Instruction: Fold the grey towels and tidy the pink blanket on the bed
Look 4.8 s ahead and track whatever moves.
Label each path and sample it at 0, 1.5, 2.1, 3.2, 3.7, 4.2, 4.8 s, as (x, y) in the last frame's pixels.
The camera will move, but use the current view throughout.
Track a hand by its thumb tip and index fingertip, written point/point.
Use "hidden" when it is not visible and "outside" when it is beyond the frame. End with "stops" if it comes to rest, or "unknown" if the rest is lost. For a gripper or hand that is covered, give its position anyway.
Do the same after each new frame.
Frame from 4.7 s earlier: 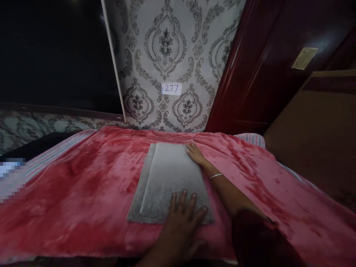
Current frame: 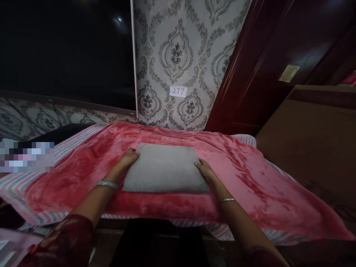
right hand: (195, 163)/(194, 158) (178, 160)/(178, 154) (178, 174)/(177, 164) (178, 152)/(178, 148) (179, 152)/(179, 149) (181, 151)/(182, 146) (182, 170)/(182, 162)

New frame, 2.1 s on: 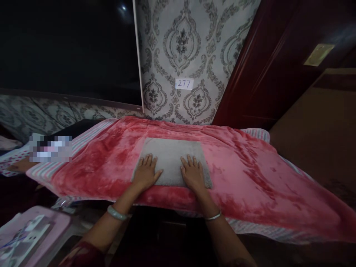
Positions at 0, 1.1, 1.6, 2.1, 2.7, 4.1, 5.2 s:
left hand: (161, 171)/(156, 159) (176, 149)/(175, 143) (160, 145)/(157, 140) (168, 148)/(163, 140) (160, 170)/(156, 159) (149, 141)/(150, 138) (168, 175)/(163, 185)
right hand: (182, 167)/(181, 158) (183, 146)/(183, 142) (183, 146)/(184, 143) (186, 146)/(187, 140) (186, 164)/(186, 156) (206, 155)/(204, 152) (190, 178)/(190, 174)

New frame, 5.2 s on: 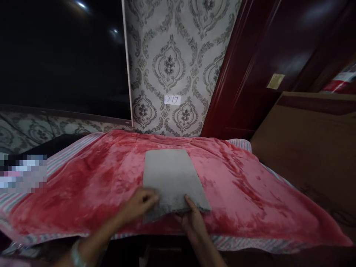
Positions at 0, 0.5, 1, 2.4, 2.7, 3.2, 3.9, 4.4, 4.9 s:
folded grey towel: (171, 179) (167, 186) (140, 209) (164, 181) stops
left hand: (160, 194)/(155, 206) (165, 201)/(168, 198) (116, 213)/(115, 209) (135, 166)/(133, 160) (152, 162)/(151, 154) (153, 166)/(152, 159) (147, 177)/(150, 168) (148, 184)/(150, 174) (132, 189)/(135, 178)
right hand: (184, 196)/(183, 191) (174, 214)/(170, 212) (194, 196)/(182, 198) (192, 170)/(194, 163) (159, 162)/(159, 154) (182, 162)/(184, 157) (150, 186)/(151, 174) (190, 193)/(193, 181) (156, 187)/(156, 172)

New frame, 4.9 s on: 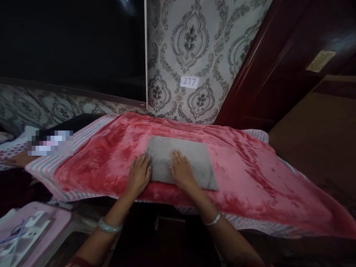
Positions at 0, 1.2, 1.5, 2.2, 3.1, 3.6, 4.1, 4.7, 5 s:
left hand: (149, 166)/(151, 157) (158, 149)/(159, 142) (158, 149)/(159, 142) (152, 148)/(149, 144) (156, 153)/(153, 152) (154, 145)/(152, 142) (147, 153)/(144, 152) (143, 160)/(140, 151) (138, 161)/(138, 157)
right hand: (171, 166)/(171, 154) (167, 147)/(169, 141) (194, 149)/(196, 144) (206, 159)/(203, 157) (203, 159)/(201, 157) (206, 155)/(204, 151) (202, 161)/(203, 155) (202, 169)/(204, 161) (203, 169)/(204, 161)

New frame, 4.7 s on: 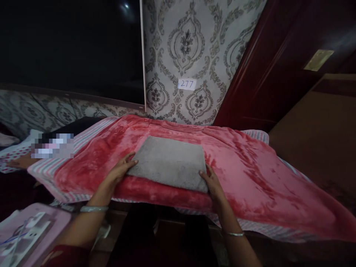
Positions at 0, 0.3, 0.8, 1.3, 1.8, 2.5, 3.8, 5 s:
folded grey towel: (171, 162) (172, 162) (171, 162) (161, 174) (162, 175) (164, 168) (162, 175) (162, 175)
left hand: (139, 161)/(137, 153) (135, 162)/(135, 158) (151, 166)/(146, 158) (138, 173)/(135, 165) (145, 175)/(142, 171) (144, 154)/(144, 151) (144, 156)/(139, 151) (159, 150)/(158, 142)
right hand: (199, 170)/(202, 162) (199, 170)/(201, 162) (199, 168)/(202, 159) (198, 171)/(194, 167) (173, 151)/(173, 148) (188, 154)/(191, 157) (165, 151)/(167, 143) (171, 147)/(170, 142)

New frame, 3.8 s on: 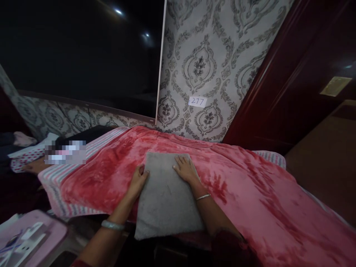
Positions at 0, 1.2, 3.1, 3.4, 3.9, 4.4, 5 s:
folded grey towel: (167, 193) (167, 193) (173, 192) (174, 192) (174, 195) (174, 198) (173, 196)
left hand: (152, 171)/(147, 164) (168, 165)/(166, 156) (151, 170)/(150, 161) (150, 182)/(152, 182) (152, 183)/(153, 183) (150, 186)/(152, 181) (148, 186)/(152, 179)
right hand: (173, 166)/(175, 158) (180, 163)/(179, 157) (195, 173)/(195, 163) (204, 192)/(197, 187) (203, 193)/(197, 191) (198, 182)/(197, 186) (197, 179)/(196, 180)

